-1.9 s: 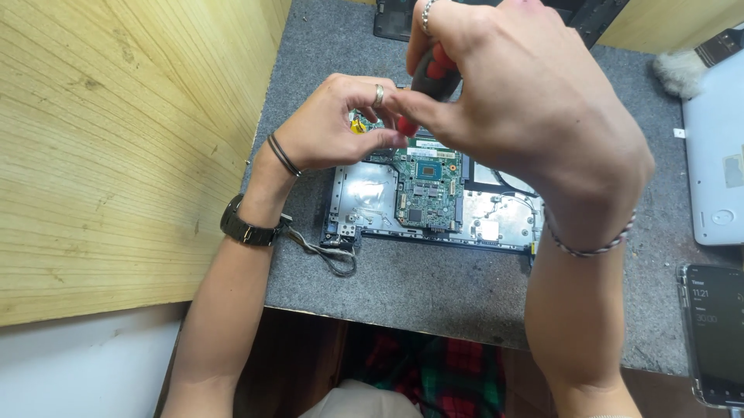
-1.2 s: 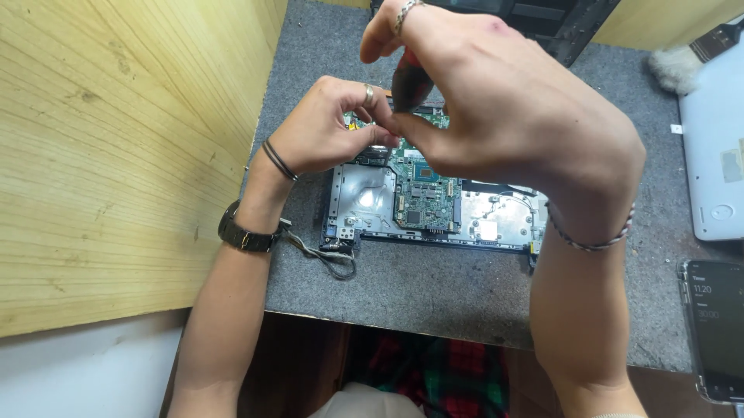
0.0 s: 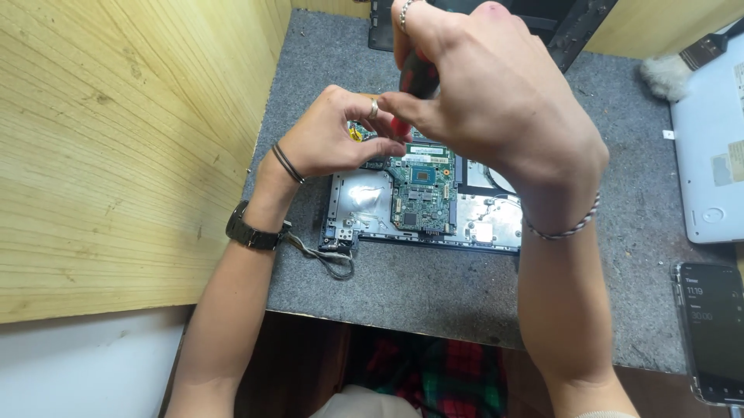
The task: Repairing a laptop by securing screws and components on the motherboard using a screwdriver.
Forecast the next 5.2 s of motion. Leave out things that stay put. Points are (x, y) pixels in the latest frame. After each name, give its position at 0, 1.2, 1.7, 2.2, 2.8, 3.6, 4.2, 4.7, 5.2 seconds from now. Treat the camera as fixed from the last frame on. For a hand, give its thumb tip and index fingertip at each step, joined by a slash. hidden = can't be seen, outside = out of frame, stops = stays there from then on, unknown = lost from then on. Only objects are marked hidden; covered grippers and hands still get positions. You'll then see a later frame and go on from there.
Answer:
red and black screwdriver: (408, 102) (405, 110) (398, 106) (404, 102) (407, 113) (398, 111) (405, 112) (386, 112) (390, 113)
left hand: (407, 148)/(406, 143) (404, 152)/(411, 159) (406, 153)/(409, 159) (407, 151)/(411, 154) (407, 157)/(407, 160) (412, 159)/(406, 163) (408, 156)/(403, 166) (399, 155)/(409, 163) (394, 159)/(406, 159)
right hand: (383, 102)/(411, 76) (403, 125)/(377, 73) (394, 117)/(379, 83) (398, 108)/(396, 75) (410, 128)/(405, 96) (407, 125)/(397, 84) (412, 117)/(414, 77) (392, 125)/(385, 88) (413, 127)/(392, 83)

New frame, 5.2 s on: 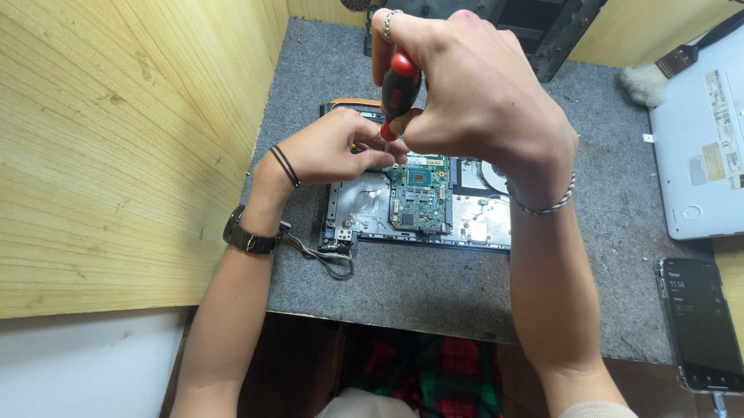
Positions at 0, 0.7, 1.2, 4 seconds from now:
red and black screwdriver: (393, 114) (425, 111) (533, 39) (492, 41)
left hand: (394, 160)/(404, 160) (379, 153)/(382, 154) (384, 102)/(393, 112) (406, 114)/(415, 123)
right hand: (414, 127)/(395, 86) (426, 122)/(426, 89) (543, 46)/(551, 31) (521, 32)/(523, 46)

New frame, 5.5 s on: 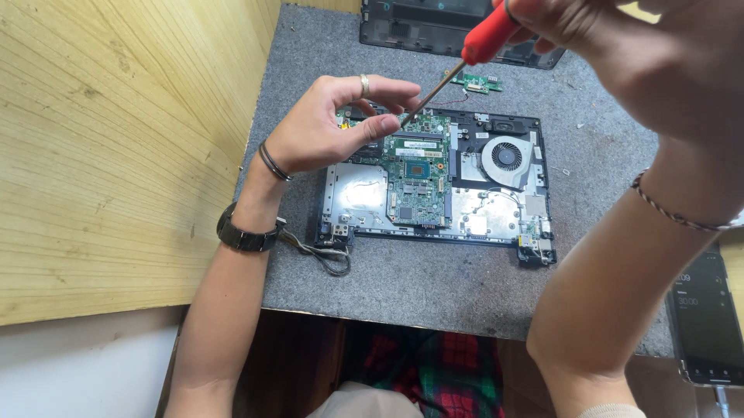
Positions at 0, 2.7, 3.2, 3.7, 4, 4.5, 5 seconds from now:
red and black screwdriver: (488, 35) hidden hidden (472, 42) (453, 65) (441, 145) (434, 160)
left hand: (399, 121)/(419, 94) (400, 115)/(404, 120) (396, 115)/(404, 125) (403, 137)/(415, 126) (403, 131)/(420, 111) (417, 197)/(420, 192) (414, 206)/(416, 202)

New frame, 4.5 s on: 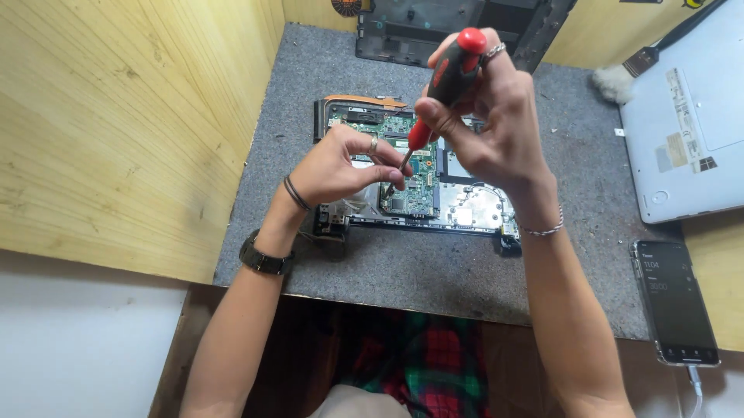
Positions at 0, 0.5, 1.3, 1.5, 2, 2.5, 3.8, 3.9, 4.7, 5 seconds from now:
red and black screwdriver: (425, 124) (420, 138) (419, 144) (416, 144) (419, 150) (388, 163) (394, 160) (405, 159) (406, 168) (412, 164)
left hand: (407, 180)/(410, 177) (404, 190)/(407, 188) (404, 193)/(402, 195) (404, 194)/(400, 187) (407, 195)/(404, 190) (401, 196)/(390, 192) (405, 193)/(411, 197) (410, 196)/(416, 195) (409, 197)/(418, 204) (410, 201)/(418, 206)
right hand: (411, 105)/(435, 70) (404, 125)/(426, 92) (400, 136)/(424, 107) (389, 147)/(430, 113) (396, 149)/(413, 132) (420, 164)/(393, 134) (442, 161)/(382, 137) (399, 163)/(425, 132) (407, 174)/(413, 140) (417, 172)/(398, 129)

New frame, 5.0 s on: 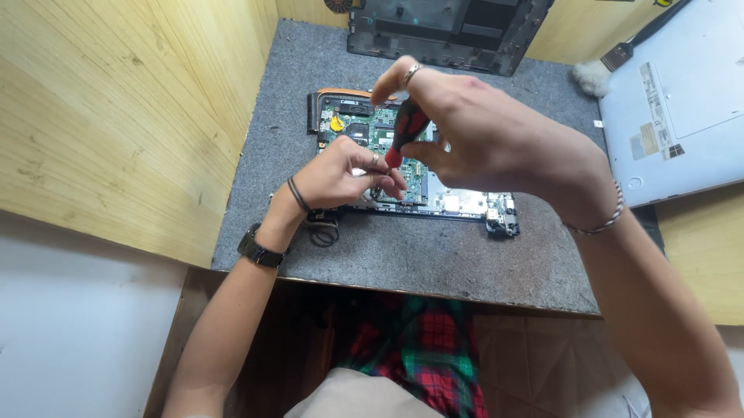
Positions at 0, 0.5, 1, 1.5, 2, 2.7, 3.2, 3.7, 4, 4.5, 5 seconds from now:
red and black screwdriver: (399, 145) (396, 145) (413, 137) (405, 152) (407, 154) (448, 153) (487, 167) (476, 165) (514, 162) (493, 167) (486, 165)
left hand: (399, 184)/(407, 190) (402, 180)/(403, 191) (404, 184)/(413, 178) (379, 187)/(384, 189) (377, 187)/(373, 188) (376, 162)/(373, 167) (373, 142)/(379, 150) (372, 144)/(377, 152) (372, 145)/(391, 132) (384, 155)/(390, 144) (400, 190)/(402, 180)
right hand: (404, 153)/(386, 112) (396, 155)/(383, 116) (395, 138)/(428, 105) (430, 155)/(404, 157) (398, 166)/(408, 157) (453, 152)/(467, 138) (513, 175)/(558, 179) (499, 173)/(543, 176) (542, 152)/(592, 145) (497, 146)/(532, 136) (487, 146)/(520, 137)

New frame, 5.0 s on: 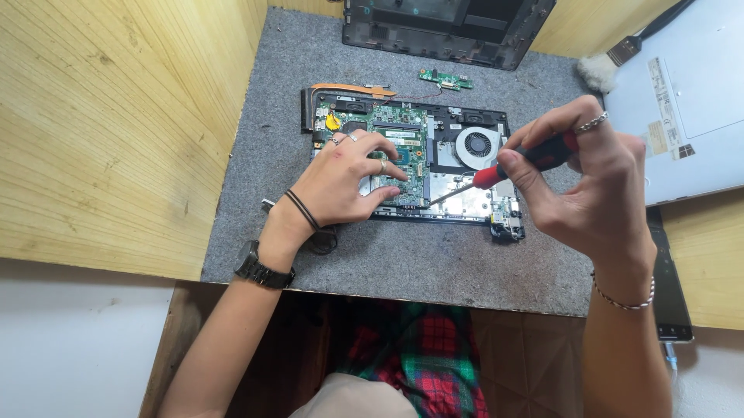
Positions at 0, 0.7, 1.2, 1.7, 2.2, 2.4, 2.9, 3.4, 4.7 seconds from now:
red and black screwdriver: (496, 173) (524, 160) (515, 149) (511, 154) (493, 162) (483, 152) (510, 131) (523, 146) (533, 142)
left hand: (400, 194)/(402, 183) (410, 205)/(409, 186) (406, 177)/(397, 171) (399, 176)/(389, 175) (391, 171)/(381, 174) (391, 169)/(380, 172) (397, 177)/(391, 146) (407, 203)/(409, 179) (415, 191)/(410, 171)
right hand: (497, 152)/(534, 144) (562, 129)/(607, 129) (559, 126)/(585, 125) (555, 131)/(582, 132) (530, 146)/(565, 149) (513, 135)/(551, 132) (554, 98)/(589, 95) (556, 101)/(584, 94) (587, 99)/(613, 102)

